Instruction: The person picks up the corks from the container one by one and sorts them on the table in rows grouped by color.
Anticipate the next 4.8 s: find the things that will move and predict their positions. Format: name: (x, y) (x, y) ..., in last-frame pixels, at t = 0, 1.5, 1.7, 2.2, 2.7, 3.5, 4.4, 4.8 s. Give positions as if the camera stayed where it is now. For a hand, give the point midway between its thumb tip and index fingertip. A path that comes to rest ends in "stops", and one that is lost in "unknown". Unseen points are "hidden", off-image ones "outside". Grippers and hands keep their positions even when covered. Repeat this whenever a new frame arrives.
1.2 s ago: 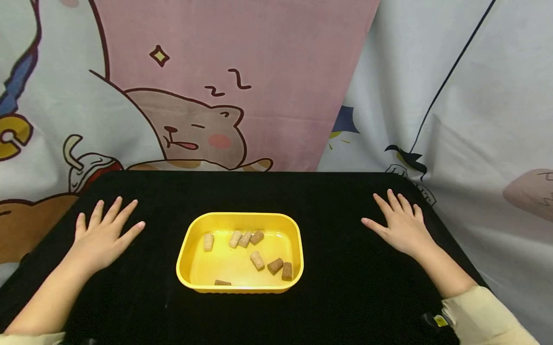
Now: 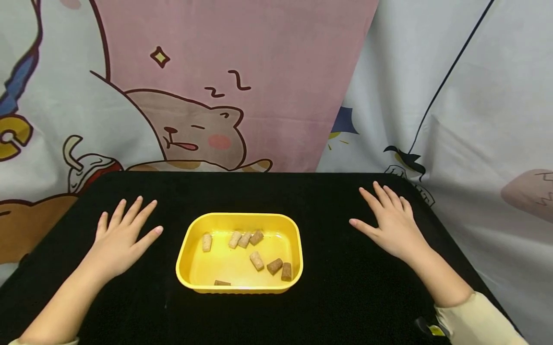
light tan cork: (257, 261) (257, 261) (257, 261) (257, 261) (256, 260) (255, 259) (284, 225) (300, 214)
left hand: (163, 215) (197, 233) (197, 234) stops
right hand: (363, 203) (269, 244) (262, 249) (256, 257) (259, 262) (258, 260) (289, 226) (305, 215)

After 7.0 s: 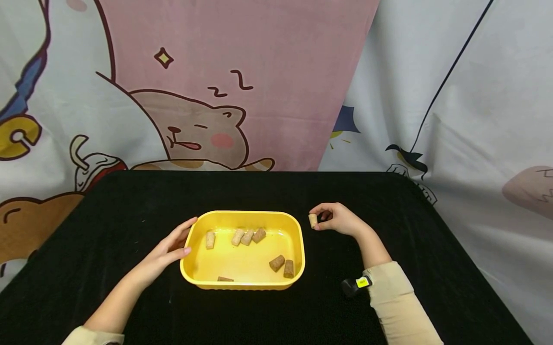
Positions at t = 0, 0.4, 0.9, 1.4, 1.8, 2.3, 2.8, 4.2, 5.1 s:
light tan cork: (238, 237) (238, 237) (238, 237) (238, 237) (238, 237) (238, 237) (238, 237) (236, 233) (249, 224)
right hand: (318, 221) (319, 216) (307, 204) (287, 210) (269, 223) (252, 234) (246, 234) (240, 234) (254, 227)

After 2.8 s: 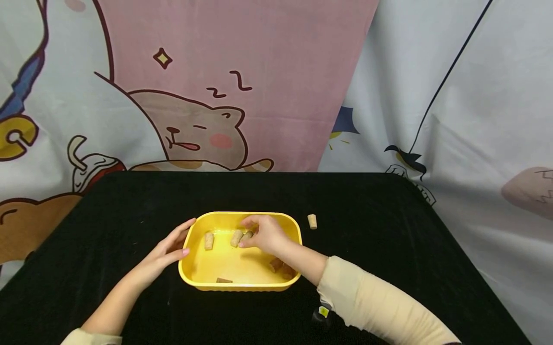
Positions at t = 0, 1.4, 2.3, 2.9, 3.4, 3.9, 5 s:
light tan cork: (236, 238) (235, 234) (248, 225) (288, 213) (315, 209) (325, 211) (325, 221)
right hand: (245, 235) (239, 235) (253, 227) (294, 215) (323, 209) (332, 211) (333, 220)

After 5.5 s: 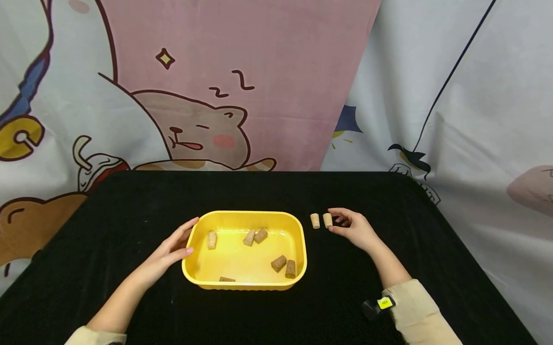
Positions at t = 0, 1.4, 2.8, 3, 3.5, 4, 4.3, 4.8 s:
right hand: (335, 219) (290, 216) (218, 238) stops

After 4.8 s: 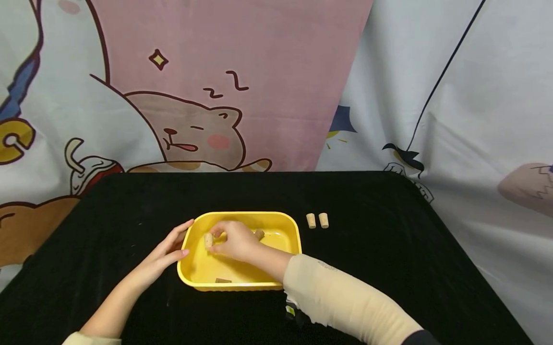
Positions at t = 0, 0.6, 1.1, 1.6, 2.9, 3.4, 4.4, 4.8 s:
light tan cork: (208, 241) (213, 236) (227, 228) (259, 218) (330, 207) (336, 213) (336, 220) (336, 220)
right hand: (214, 242) (221, 238) (236, 231) (268, 221) (340, 208) (346, 214) (346, 221) (351, 213)

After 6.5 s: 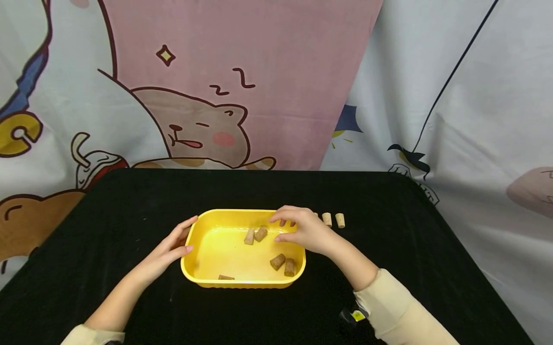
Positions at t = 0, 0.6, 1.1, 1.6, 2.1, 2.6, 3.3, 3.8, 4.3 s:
tan cork: (250, 237) (250, 237) (250, 237) (248, 238) (246, 240) (246, 236) (261, 217) (287, 211) (316, 204)
right hand: (278, 232) (259, 238) (254, 240) (252, 242) (251, 243) (250, 237) (266, 220) (292, 214) (322, 207)

